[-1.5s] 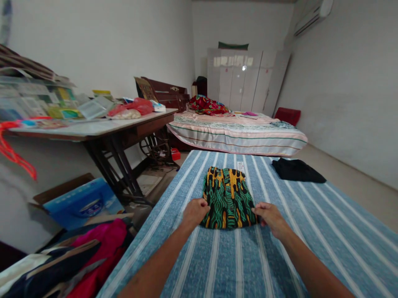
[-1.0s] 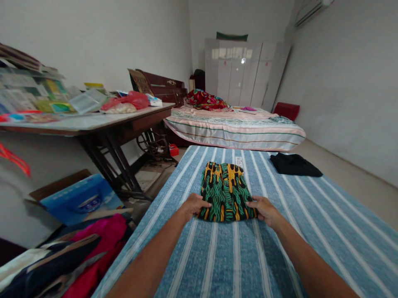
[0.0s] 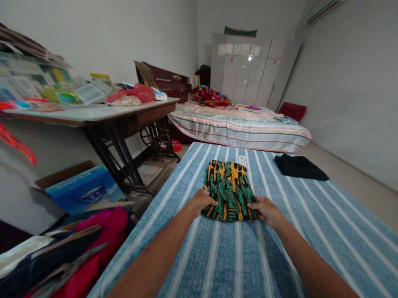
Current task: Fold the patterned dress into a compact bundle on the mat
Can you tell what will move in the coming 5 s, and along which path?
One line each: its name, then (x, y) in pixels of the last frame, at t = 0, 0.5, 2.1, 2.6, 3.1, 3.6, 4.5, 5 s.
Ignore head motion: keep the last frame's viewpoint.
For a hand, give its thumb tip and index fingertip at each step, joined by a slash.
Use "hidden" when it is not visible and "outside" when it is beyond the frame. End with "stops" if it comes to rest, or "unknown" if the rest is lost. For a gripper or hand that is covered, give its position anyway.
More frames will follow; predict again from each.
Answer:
left hand: (218, 204)/(217, 199) (213, 215)/(214, 210) (236, 190)/(234, 180) (234, 190)/(233, 178) (213, 167)/(213, 168) (211, 167)/(211, 169) (211, 165)/(209, 163) (209, 163)/(208, 160)
right hand: (247, 205)/(248, 201) (251, 215)/(250, 208) (247, 205)/(247, 195) (233, 179)/(235, 173) (225, 177)/(230, 170) stops

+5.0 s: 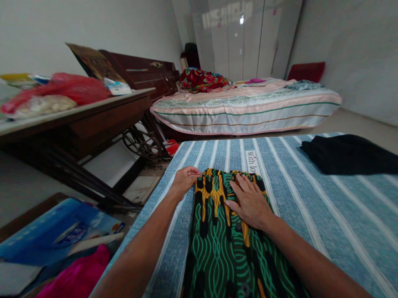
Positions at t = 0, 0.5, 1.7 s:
green, yellow and black patterned dress: (231, 234) (237, 241) (237, 241)
left hand: (200, 178)/(199, 173) (234, 221)/(228, 197) (240, 189)/(238, 176)
right hand: (226, 202)/(231, 183) (235, 190)/(233, 179) (256, 182)/(250, 180)

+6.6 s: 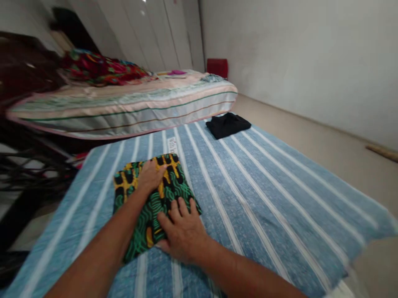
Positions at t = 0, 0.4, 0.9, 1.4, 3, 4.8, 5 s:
green, yellow and black patterned dress: (154, 203) (154, 203) (154, 203) (154, 203) (143, 278) (156, 230) (148, 236)
left hand: (163, 166)/(159, 166) (147, 239)/(147, 217) (118, 287)/(138, 246) (98, 297)/(125, 257) outside (100, 246)/(97, 239) (114, 239)/(121, 227)
right hand: (154, 247)/(160, 214) (156, 253)/(157, 221) (157, 247)/(149, 239) (160, 244)/(150, 239) unknown

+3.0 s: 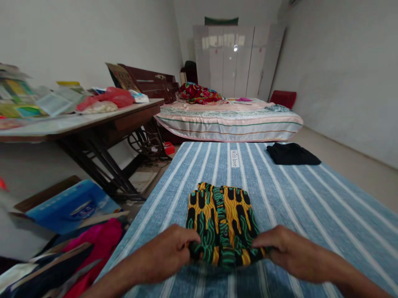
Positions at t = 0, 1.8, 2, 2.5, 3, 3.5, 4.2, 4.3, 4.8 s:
green, yellow and black patterned dress: (223, 226) (221, 207) (219, 206) (221, 207) (218, 200) (222, 188) (227, 255) (226, 256) (229, 266)
left hand: (186, 253)/(197, 261) (193, 196)/(190, 192) (203, 196)/(205, 191) (216, 207)/(214, 195) (220, 233)/(227, 204) (221, 193)/(221, 187) (214, 238)/(221, 233) (211, 245)/(212, 230) (220, 278)/(220, 254)

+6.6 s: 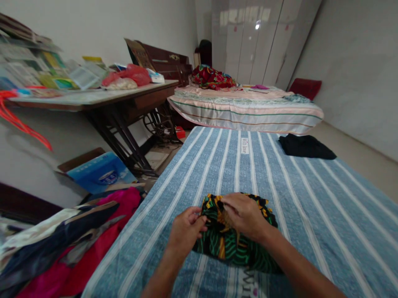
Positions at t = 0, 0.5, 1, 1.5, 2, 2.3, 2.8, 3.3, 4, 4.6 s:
green, yellow and black patterned dress: (235, 236) (237, 235) (236, 232) (235, 231) (235, 233) (235, 233) (234, 232) (239, 234) (235, 227) (238, 229)
left hand: (208, 217)/(205, 213) (211, 212)/(214, 199) (210, 199)/(211, 206) (210, 198)/(209, 199) (205, 199)/(204, 196) (203, 200)/(202, 195) (204, 207)/(205, 202) (211, 206)/(209, 208) (209, 198)/(209, 194) (231, 197)/(235, 199)
right hand: (227, 207)/(218, 207) (228, 204)/(223, 204) (224, 191)/(223, 194) (222, 189)/(221, 187) (220, 202)/(220, 198) (225, 202)/(221, 202) (227, 198)/(222, 199) (226, 197)/(223, 199) (253, 192)/(255, 192) (248, 203)/(239, 197)

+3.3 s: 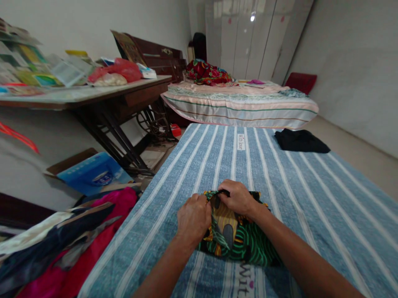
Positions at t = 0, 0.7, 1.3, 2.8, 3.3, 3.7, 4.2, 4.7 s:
green, yellow and black patterned dress: (235, 230) (231, 224) (235, 225) stops
left hand: (207, 204)/(205, 205) (205, 196)/(205, 192) (227, 194)/(231, 196) (223, 198)/(228, 199) (224, 196)/(229, 199) stops
right hand: (222, 194)/(219, 196) (249, 188)/(251, 189) (244, 199)/(235, 194) (289, 216)/(283, 218) (250, 198)/(254, 198) (262, 198)/(251, 193) (266, 199)/(257, 188) (267, 205)/(254, 200)

